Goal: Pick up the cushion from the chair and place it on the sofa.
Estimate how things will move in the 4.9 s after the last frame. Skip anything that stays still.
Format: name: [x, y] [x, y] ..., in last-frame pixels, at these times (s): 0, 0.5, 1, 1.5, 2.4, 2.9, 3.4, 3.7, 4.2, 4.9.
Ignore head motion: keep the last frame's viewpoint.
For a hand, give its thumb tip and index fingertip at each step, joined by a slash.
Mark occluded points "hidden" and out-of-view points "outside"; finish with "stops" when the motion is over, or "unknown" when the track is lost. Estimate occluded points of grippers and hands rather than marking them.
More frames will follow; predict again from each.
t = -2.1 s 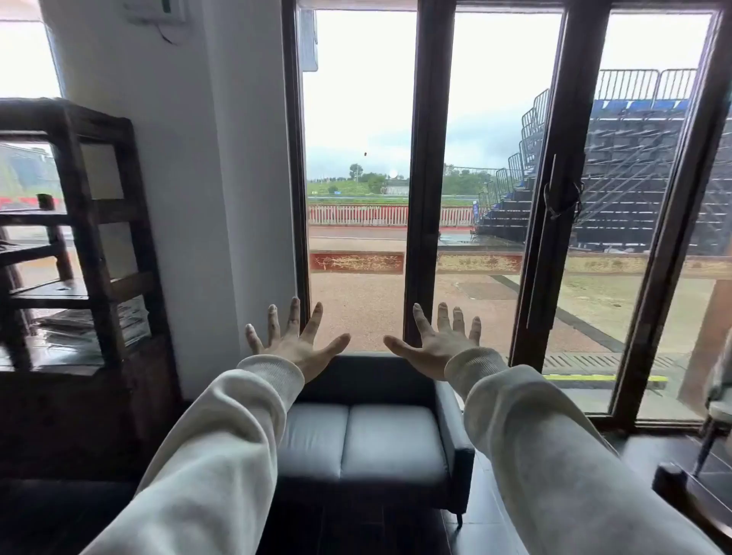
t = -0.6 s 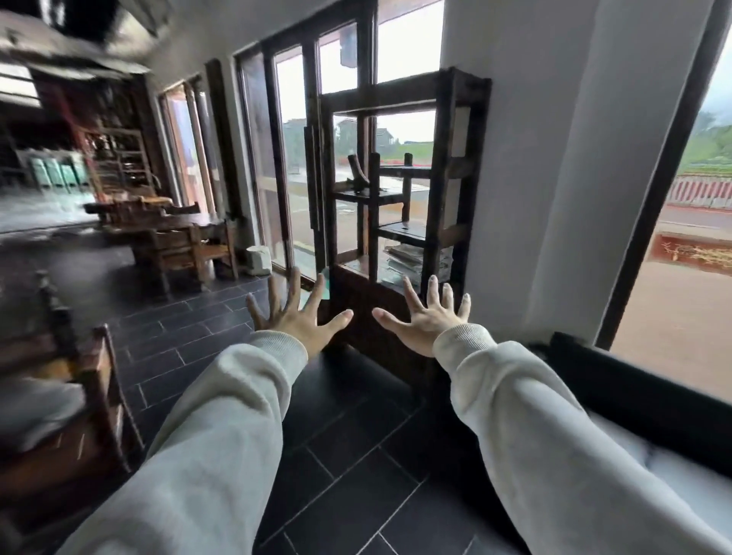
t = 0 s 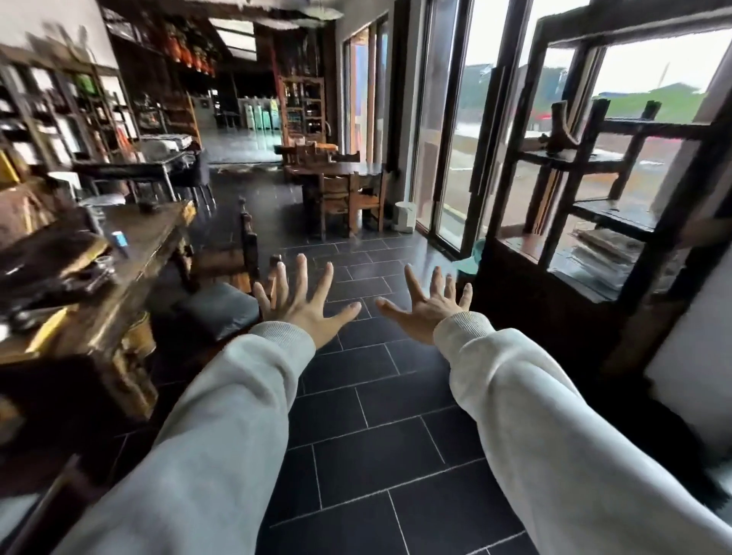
dark gray cushion: [220, 309] [220, 309] [220, 309] [220, 309] [220, 309] [235, 328] [235, 331] [233, 328] [210, 292] [199, 246]
left hand: [358, 303]/[329, 264] [292, 281]/[263, 261] [240, 279]/[215, 267] [195, 274]/[175, 267] [198, 284]/[190, 288] [203, 291]/[195, 295] [206, 290]/[196, 298] [201, 293]/[196, 297] [162, 265]/[159, 267] [123, 224]/[118, 223]
right hand: [375, 299]/[407, 262] [304, 276]/[321, 253] [256, 270]/[270, 255] [211, 262]/[230, 259] [226, 302]/[237, 310] unknown

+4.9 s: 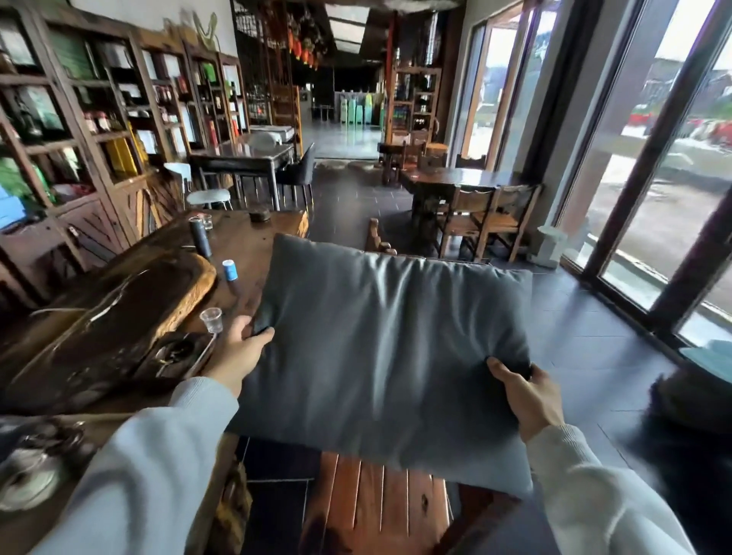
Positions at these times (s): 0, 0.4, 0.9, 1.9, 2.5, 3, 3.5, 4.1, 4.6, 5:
dark gray cushion: [387, 360] [504, 427] outside hidden hidden hidden hidden hidden hidden hidden
left hand: [272, 329]/[262, 323] [370, 375]/[365, 369] outside unknown
right hand: [486, 363]/[492, 367] [708, 492]/[719, 495] unknown

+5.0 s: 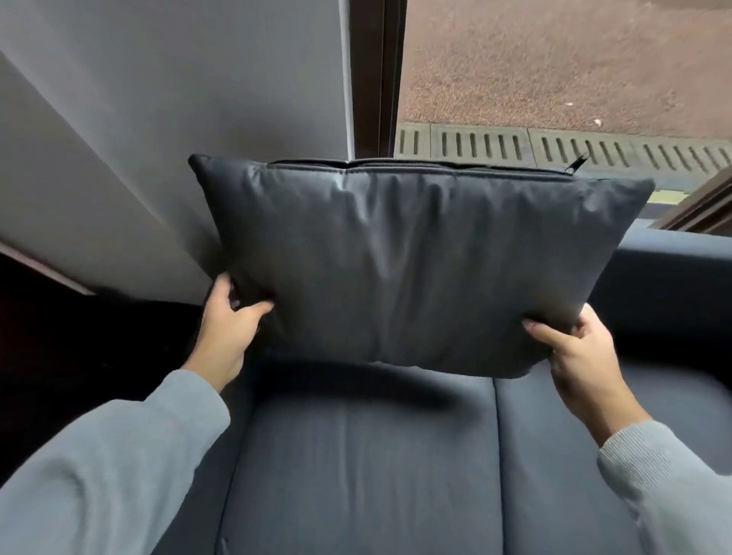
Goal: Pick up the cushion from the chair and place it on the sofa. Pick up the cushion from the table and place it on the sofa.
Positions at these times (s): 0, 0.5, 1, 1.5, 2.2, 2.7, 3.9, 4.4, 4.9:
dark gray cushion: [406, 266] [390, 272] [396, 279] [394, 278] [401, 280] [378, 297] [378, 297] [378, 297] hidden
left hand: [273, 301]/[257, 267] [284, 296]/[273, 271] [291, 293]/[282, 275] [290, 295]/[274, 277] [286, 227]/[245, 222] [392, 257]/[359, 200] unknown
right hand: [523, 325]/[538, 297] [479, 321]/[492, 305] [490, 314]/[488, 311] [489, 311]/[490, 304] [521, 256]/[567, 263] [545, 230]/[578, 196] unknown

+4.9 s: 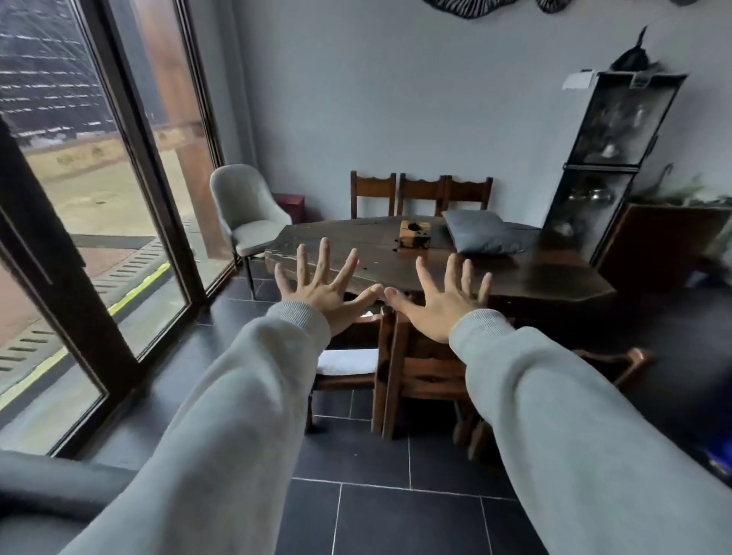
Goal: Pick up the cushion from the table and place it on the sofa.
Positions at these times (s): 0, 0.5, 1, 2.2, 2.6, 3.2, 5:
dark gray cushion: [483, 232] [483, 232] [483, 232] [483, 232] [483, 232] [483, 233] [459, 291]
left hand: [382, 286]/[356, 246] [447, 215]/[433, 194] [480, 213]/[466, 198] [508, 222]/[495, 213] [480, 232]/[469, 227] [464, 250]/[458, 245] unknown
right hand: [387, 289]/[419, 256] [452, 228]/[480, 215] [501, 220]/[526, 215] [520, 231]/[535, 225] [488, 233]/[502, 238] [479, 242]/[479, 250] [463, 236]/[467, 240]

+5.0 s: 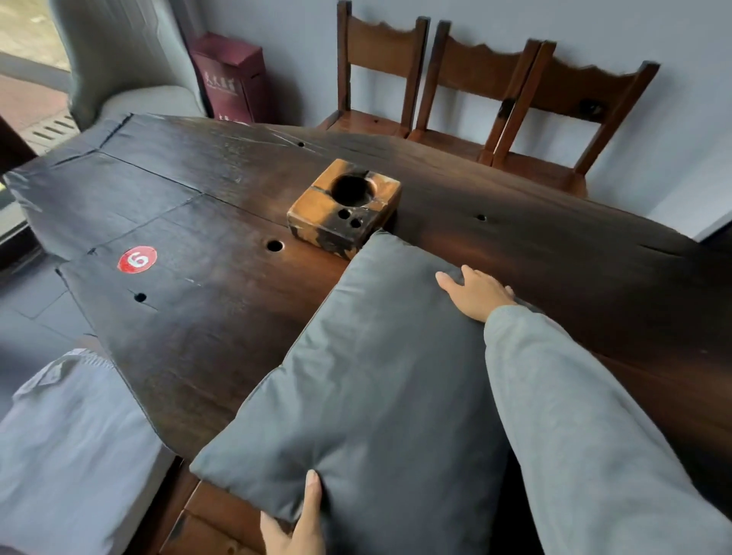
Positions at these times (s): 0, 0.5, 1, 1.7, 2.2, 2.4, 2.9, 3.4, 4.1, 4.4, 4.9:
dark gray cushion: [383, 406] [384, 424] outside hidden hidden hidden hidden hidden hidden hidden hidden
right hand: [441, 273]/[463, 273] [460, 291]/[495, 293] [317, 530]/[396, 497] unknown

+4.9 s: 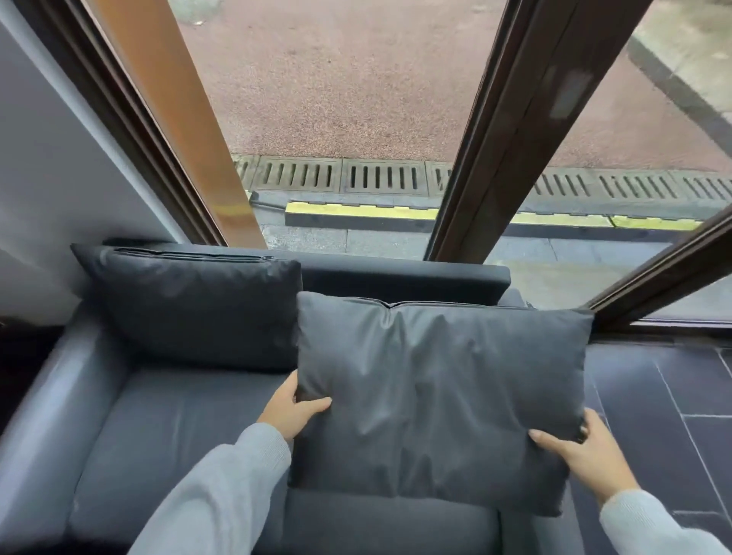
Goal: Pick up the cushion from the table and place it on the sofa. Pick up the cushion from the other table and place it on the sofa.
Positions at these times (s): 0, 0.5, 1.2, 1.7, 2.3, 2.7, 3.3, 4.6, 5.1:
dark gray cushion: [437, 400] [398, 323] [401, 309] [401, 316] [405, 315] [415, 310] [422, 314] [422, 314] hidden
left hand: [330, 406]/[326, 377] [324, 329]/[320, 306] [326, 328]/[324, 307] [328, 329]/[325, 311] [332, 323]/[301, 303] [362, 302]/[354, 271] [398, 314]/[377, 283] unknown
right hand: [528, 439]/[550, 416] [470, 359]/[491, 341] [467, 338]/[484, 325] [464, 342]/[481, 328] [471, 337]/[511, 319] [467, 304]/[495, 272] [498, 308]/[507, 273] unknown

